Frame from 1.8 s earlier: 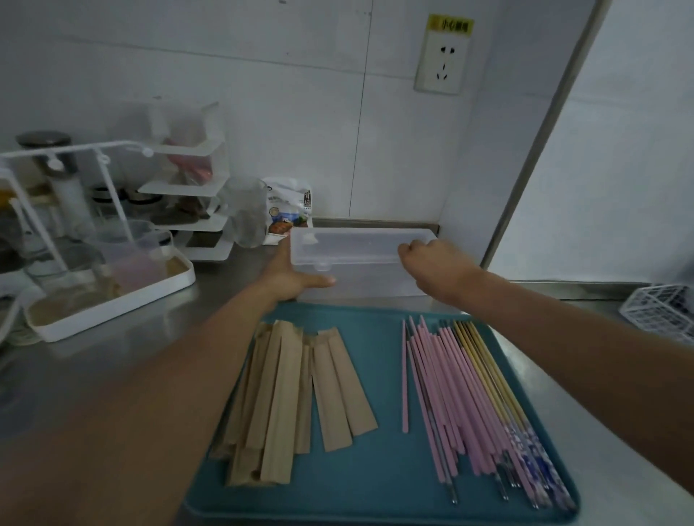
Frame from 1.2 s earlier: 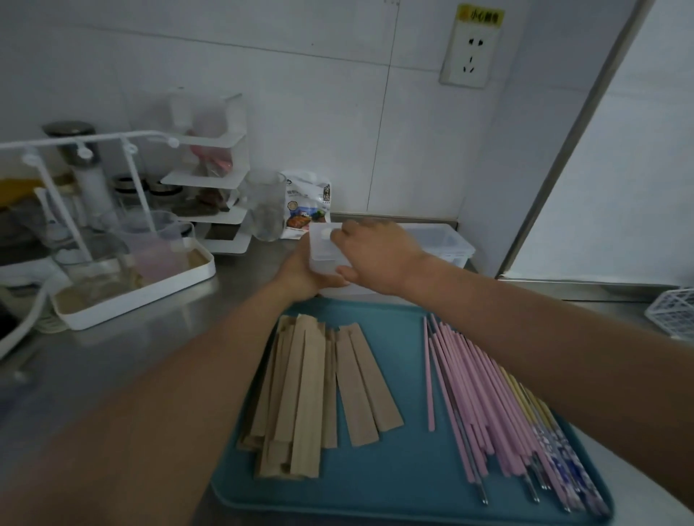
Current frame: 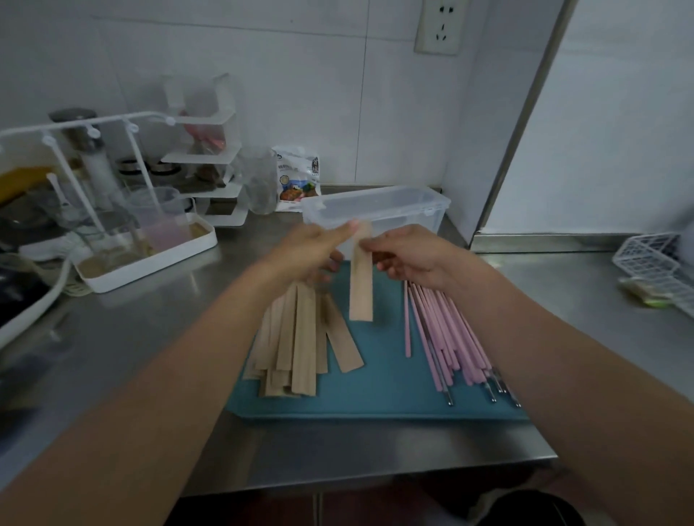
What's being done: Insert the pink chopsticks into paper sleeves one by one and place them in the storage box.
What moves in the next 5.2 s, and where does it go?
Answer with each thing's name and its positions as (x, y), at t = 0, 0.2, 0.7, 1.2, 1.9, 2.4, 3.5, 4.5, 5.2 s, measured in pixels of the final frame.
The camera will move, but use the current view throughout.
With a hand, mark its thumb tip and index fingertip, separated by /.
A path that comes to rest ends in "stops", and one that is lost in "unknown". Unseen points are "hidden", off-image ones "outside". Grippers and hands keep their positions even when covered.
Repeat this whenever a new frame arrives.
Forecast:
brown paper sleeve: (361, 273) (356, 267) (354, 282) (360, 271) (361, 273) (350, 286) (352, 288) (336, 295) (340, 285)
pink chopstick: (407, 320) (407, 320) (377, 325) (422, 220) (404, 230) (360, 271) (362, 274) (348, 277) (349, 260)
pink chopstick: hidden hidden hidden hidden hidden hidden (426, 246) (405, 235) (354, 262)
left hand: (358, 226)/(348, 247) (365, 269)/(368, 264) (364, 274)/(372, 270) (365, 253)/(380, 259) (368, 257)/(385, 264) (365, 260)/(379, 276) (367, 262)/(381, 269) (369, 259)/(380, 270) (362, 238)/(378, 246)
right hand: (360, 245)/(366, 252) (387, 252)/(392, 255) (387, 317)/(378, 312) (426, 212)/(451, 181) (427, 217)/(434, 190) (411, 266)/(433, 275) (415, 237)/(405, 234) (417, 216)/(436, 182) (390, 238)/(382, 212)

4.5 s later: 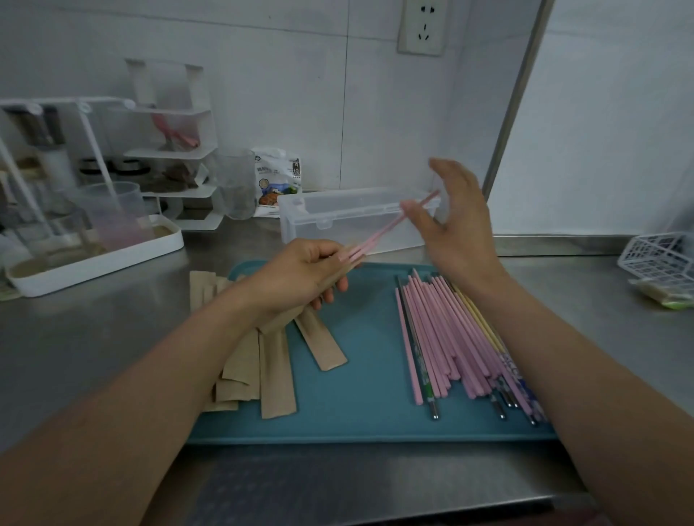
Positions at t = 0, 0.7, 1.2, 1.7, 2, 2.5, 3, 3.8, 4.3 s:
brown paper sleeve: (309, 291) (316, 279) (166, 264) (226, 281) (257, 263) (263, 268) (265, 271) (315, 193) (337, 242)
pink chopstick: (325, 273) (327, 254) (174, 211) (239, 227) (254, 204) (272, 205) (275, 218) (328, 179) (350, 234)
pink chopstick: (390, 226) (332, 255) (179, 211) (249, 227) (262, 205) (277, 206) (283, 218) (332, 182) (353, 236)
left hand: (349, 252)/(363, 265) (341, 226)/(360, 237) (199, 224)/(190, 234) (254, 235)/(262, 253) (281, 212)/(280, 208) (285, 222)/(292, 211) (294, 223)/(299, 222) (310, 219)/(305, 216) (286, 234)/(296, 207)
right hand: (403, 202)/(423, 166) (373, 227)/(364, 199) (320, 226)/(323, 211) (332, 221)/(326, 222) (317, 218)/(323, 204) (314, 156)/(335, 169) (264, 194)/(271, 205) (355, 140)/(358, 151) (381, 211)/(395, 213)

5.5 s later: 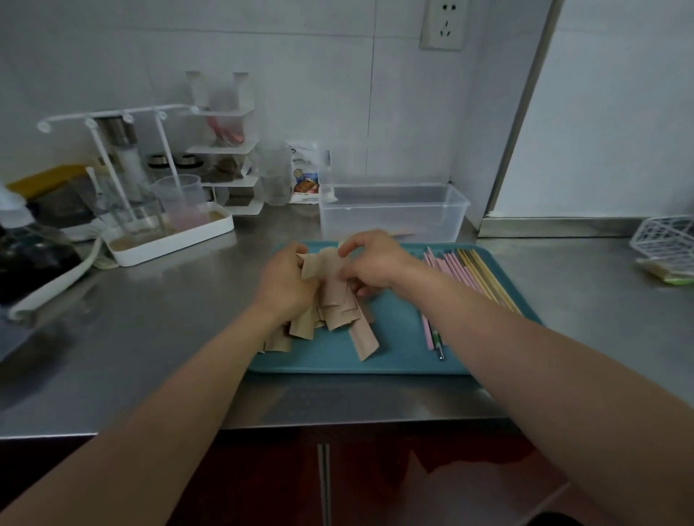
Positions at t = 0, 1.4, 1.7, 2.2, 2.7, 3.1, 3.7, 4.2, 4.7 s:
brown paper sleeve: (334, 284) (351, 247) (347, 239) (355, 265) (356, 272) (356, 259) stops
pink chopstick: hidden hidden hidden hidden (431, 291) (432, 200) (445, 196) (431, 206) (399, 227)
left hand: (322, 270)/(314, 255) (360, 238)/(369, 239) (356, 205)/(371, 235) (382, 247)/(390, 255) (377, 245)/(389, 261) (373, 226)/(391, 243) (379, 230)/(399, 244) (384, 232)/(402, 247) (381, 233)/(396, 250)
right hand: (338, 277)/(340, 256) (413, 247)/(427, 252) (422, 273)/(437, 273) (424, 270)/(427, 252) (421, 268)/(419, 256) (416, 214)/(403, 205) (419, 197)/(421, 199) (405, 218)/(405, 207) (424, 195)/(416, 196)

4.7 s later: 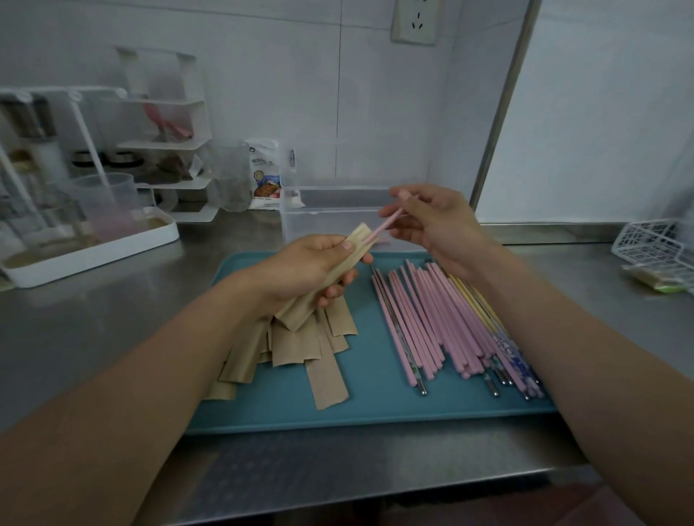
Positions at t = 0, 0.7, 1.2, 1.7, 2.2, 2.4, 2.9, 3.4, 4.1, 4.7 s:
brown paper sleeve: (325, 278) (316, 273) (318, 279) (320, 278) (326, 282) (325, 281) (325, 277) (324, 276) (368, 188) (343, 228)
pink chopstick: (374, 234) (329, 255) (334, 262) (334, 262) (344, 268) (343, 267) (342, 263) (340, 261) (383, 184) (356, 222)
pink chopstick: hidden (413, 317) (402, 296) (399, 244) (414, 192) (413, 194) (390, 215) (343, 251) (382, 181) (355, 219)
left hand: (352, 241)/(371, 261) (341, 240)/(356, 253) (346, 248)/(359, 259) (351, 244)/(360, 255) (356, 254)/(369, 261) (357, 253)/(371, 260) (356, 249)/(374, 255) (353, 245)/(369, 252) (289, 216)/(294, 226) (307, 267)/(275, 272)
right hand: (402, 196)/(392, 198) (391, 287)/(415, 289) (392, 253)/(400, 265) (387, 216)/(371, 206) (396, 198)/(384, 206) (390, 205)/(378, 215) (393, 202)/(405, 184) (381, 212)/(368, 209) (430, 169)/(430, 169) (386, 199)/(392, 203)

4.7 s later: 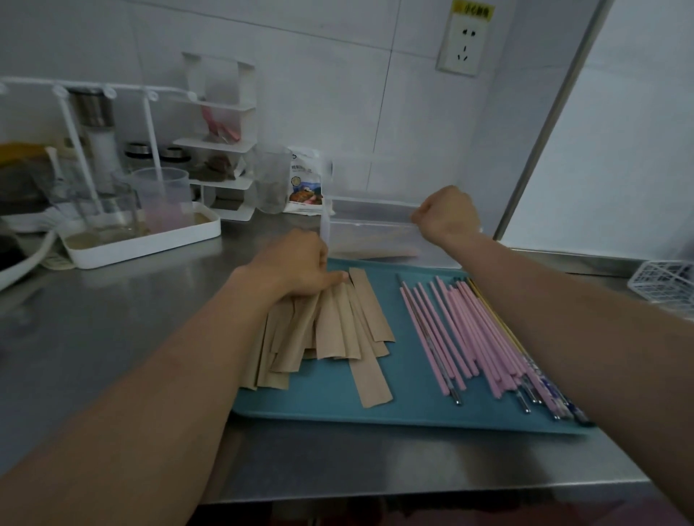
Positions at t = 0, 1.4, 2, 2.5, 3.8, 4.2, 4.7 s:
brown paper sleeve: (371, 305) (383, 310) (358, 269) (367, 290) (362, 289) stops
pink chopstick: hidden hidden hidden (451, 332) (457, 213) (449, 223) (446, 228)
left hand: (348, 274)/(317, 275) (366, 269)/(338, 285) (380, 249)/(380, 271) (395, 267)/(391, 281) (389, 259)/(402, 279) (391, 257)/(408, 277) (393, 257)/(412, 272)
right hand: (422, 216)/(427, 220) (372, 312)/(391, 302) (380, 281)/(385, 285) (429, 305)/(449, 303) (446, 213)/(435, 224) (435, 227)/(423, 237) (429, 236)/(419, 241)

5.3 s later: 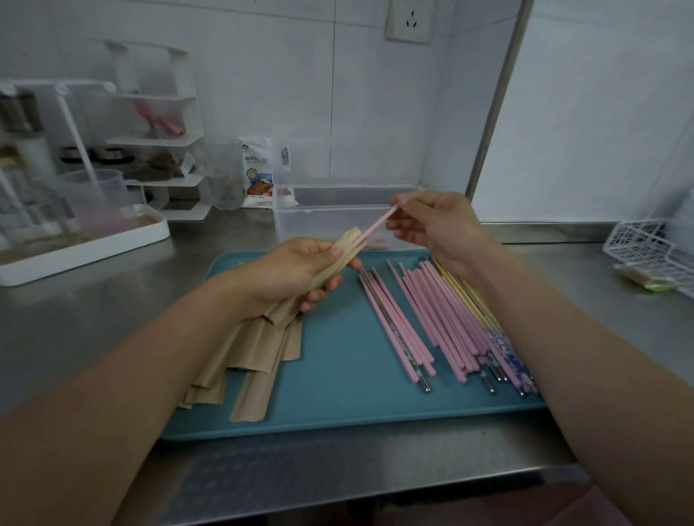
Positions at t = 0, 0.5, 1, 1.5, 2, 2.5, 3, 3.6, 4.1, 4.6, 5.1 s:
brown paper sleeve: (314, 278) (314, 279) (312, 280) (311, 280) (312, 280) (317, 283) (315, 280) (313, 276) (382, 175) (347, 213) (332, 242)
pink chopstick: (361, 237) (333, 261) (328, 265) (326, 263) (328, 266) (335, 268) (334, 265) (329, 260) (397, 176) (360, 205) (351, 243)
pink chopstick: hidden (413, 305) (412, 313) (415, 246) (421, 195) (410, 210) (382, 220) (331, 252) (396, 172) (359, 202) (353, 241)
left hand: (341, 245)/(361, 267) (339, 245)/(359, 265) (338, 251)/(353, 268) (336, 249)/(351, 265) (338, 250)/(353, 264) (346, 250)/(366, 264) (341, 247)/(361, 264) (335, 239)/(357, 254) (289, 194)/(307, 210) (304, 243)/(306, 252) (293, 236)/(300, 245)
right hand: (401, 203)/(390, 208) (380, 244)/(386, 255) (388, 290)/(406, 288) (390, 219)/(388, 213) (398, 183)/(380, 198) (389, 209)/(381, 222) (404, 193)/(409, 187) (369, 220)/(361, 211) (453, 170)/(449, 170) (396, 184)/(403, 187) (280, 317)/(273, 310)

